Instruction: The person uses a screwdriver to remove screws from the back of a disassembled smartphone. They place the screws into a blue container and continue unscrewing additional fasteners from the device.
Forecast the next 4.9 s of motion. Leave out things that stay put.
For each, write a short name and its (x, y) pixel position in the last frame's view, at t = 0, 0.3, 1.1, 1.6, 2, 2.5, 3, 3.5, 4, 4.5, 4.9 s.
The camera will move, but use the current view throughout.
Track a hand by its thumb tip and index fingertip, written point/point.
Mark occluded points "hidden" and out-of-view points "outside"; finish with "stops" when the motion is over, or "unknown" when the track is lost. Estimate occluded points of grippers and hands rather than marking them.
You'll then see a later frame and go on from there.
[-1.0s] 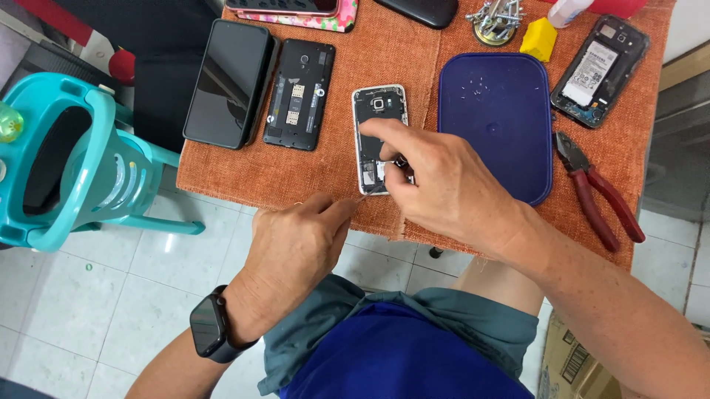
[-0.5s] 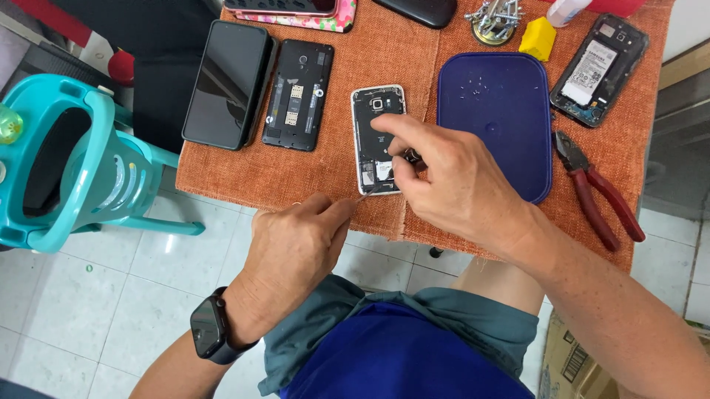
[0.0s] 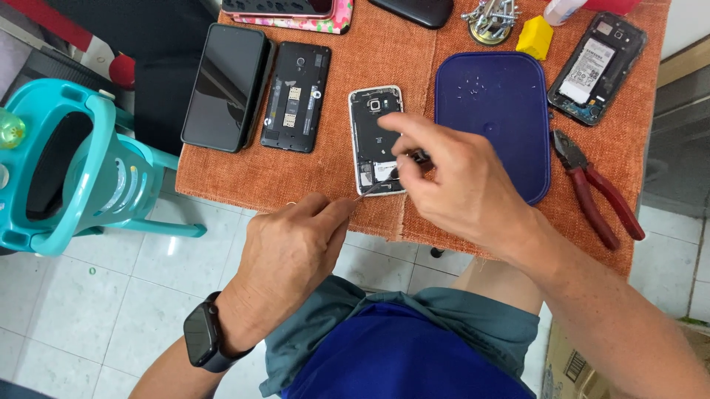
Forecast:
blue-handled screwdriver: (355, 201) (369, 177) (408, 112) (304, 210) (317, 218) (323, 215) (323, 217) (322, 218) (323, 218) (325, 216) (325, 212)
black precision screwdriver: (419, 158) (495, 152) (506, 134) (515, 121) (404, 165) (395, 165) (358, 160) (355, 164) (358, 170) (365, 164) (359, 167)
left hand: (344, 217)/(351, 204) (365, 187)/(371, 168) (402, 124)/(414, 108) (306, 223)/(300, 204) (317, 225)/(321, 215) (321, 225)/(324, 212) (322, 228)/(325, 213) (321, 229)/(325, 213) (323, 227)/(325, 213) (325, 225)/(326, 210) (325, 221)/(325, 208)
right hand: (405, 156)/(386, 123) (463, 141)/(453, 120) (466, 93)/(467, 99) (521, 43)/(509, 20) (385, 149)/(378, 131) (374, 150)/(368, 136) (351, 166)/(353, 148) (343, 164)/(343, 152) (343, 173)/(323, 144) (362, 169)/(329, 137) (358, 172)/(321, 146)

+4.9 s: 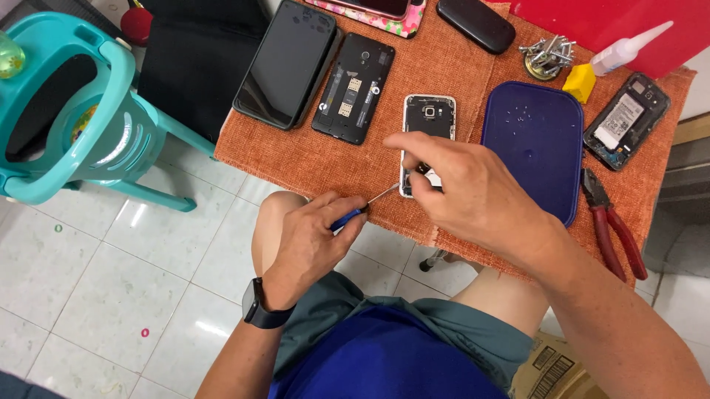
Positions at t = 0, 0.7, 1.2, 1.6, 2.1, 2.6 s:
black precision screwdriver: (422, 167) (430, 164) (422, 168) (429, 167) (433, 161) (437, 164)
right hand: (419, 172)/(388, 140) (411, 165)/(394, 136) (407, 169)/(390, 138) (415, 165)/(393, 136) (419, 160)/(398, 121) (431, 165)/(400, 125)

